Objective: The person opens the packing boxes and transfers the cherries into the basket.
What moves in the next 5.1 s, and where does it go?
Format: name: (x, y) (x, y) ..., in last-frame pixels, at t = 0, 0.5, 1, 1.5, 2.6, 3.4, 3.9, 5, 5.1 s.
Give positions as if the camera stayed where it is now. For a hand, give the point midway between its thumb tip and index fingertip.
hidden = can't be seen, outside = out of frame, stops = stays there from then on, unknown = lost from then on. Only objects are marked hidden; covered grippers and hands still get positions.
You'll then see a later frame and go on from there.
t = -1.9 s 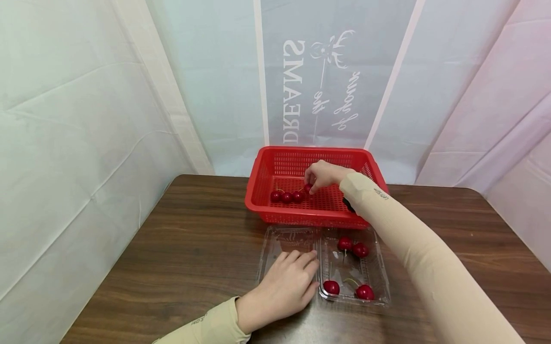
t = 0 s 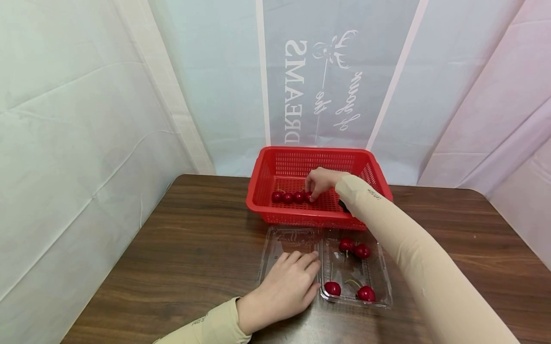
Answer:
right hand: (313, 197) (310, 195) (312, 188) (312, 183) (325, 187) (336, 201) (344, 214) (347, 250) (347, 254)

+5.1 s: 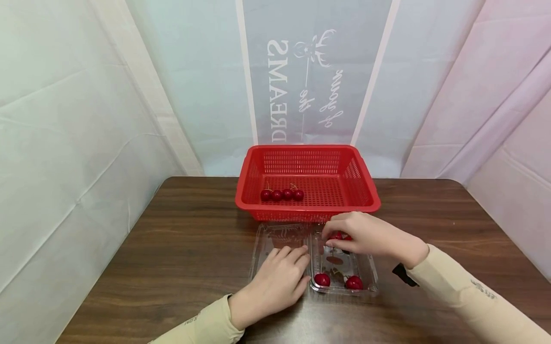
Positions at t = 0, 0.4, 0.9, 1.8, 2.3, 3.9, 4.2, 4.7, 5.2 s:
red cherry: (322, 280) (322, 280) (322, 280) (322, 279) (322, 278) (324, 276) (325, 275) (329, 270) (331, 262)
right hand: (332, 246) (330, 262) (329, 281) (328, 284) (327, 284) (328, 284) (330, 283) (332, 278) (334, 270)

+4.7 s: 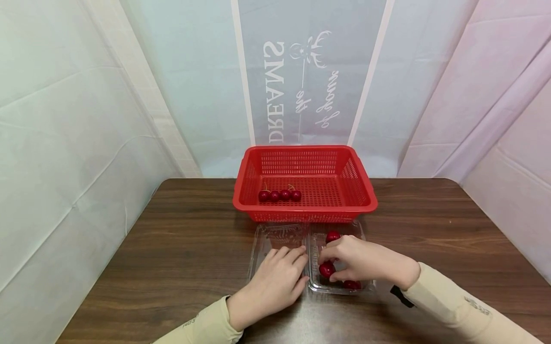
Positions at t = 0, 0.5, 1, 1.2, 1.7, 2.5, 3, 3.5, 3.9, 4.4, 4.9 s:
red cherry: (327, 269) (329, 262) (331, 251) (331, 246) (332, 236) (332, 220) (330, 209) (329, 202) (326, 197) (322, 192) (320, 188)
right hand: (330, 278) (332, 270) (334, 258) (335, 254) (336, 242) (335, 226) (334, 215) (332, 206) (329, 202) (325, 196) (324, 192)

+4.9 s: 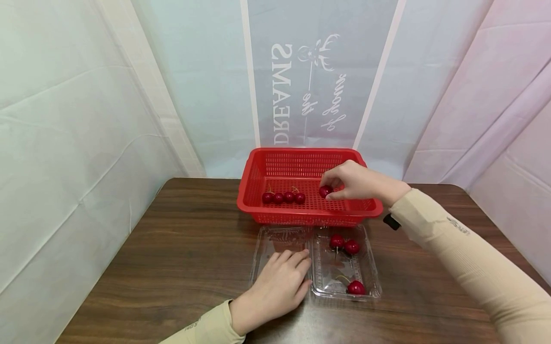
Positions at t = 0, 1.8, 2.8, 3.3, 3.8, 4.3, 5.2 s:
red cherry: (325, 191) (312, 182) (306, 182) (303, 181) (305, 182) (305, 184) (306, 193)
right hand: (329, 195) (316, 185) (309, 185) (307, 183) (309, 184) (310, 186) (313, 193)

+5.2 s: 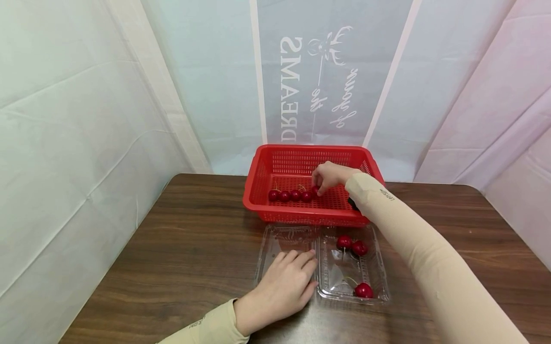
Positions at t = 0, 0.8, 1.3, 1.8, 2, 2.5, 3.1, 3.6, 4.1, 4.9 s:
right hand: (320, 192) (322, 195) (321, 196) (321, 196) (321, 196) (319, 193) (317, 187) (319, 188) (325, 191) (338, 201)

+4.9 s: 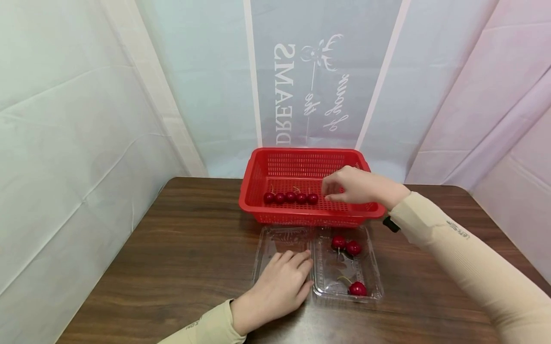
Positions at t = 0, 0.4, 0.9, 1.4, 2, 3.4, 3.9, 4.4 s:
right hand: (330, 202) (335, 209) (341, 216) (345, 228) (350, 245) (359, 278) (365, 287) (363, 290)

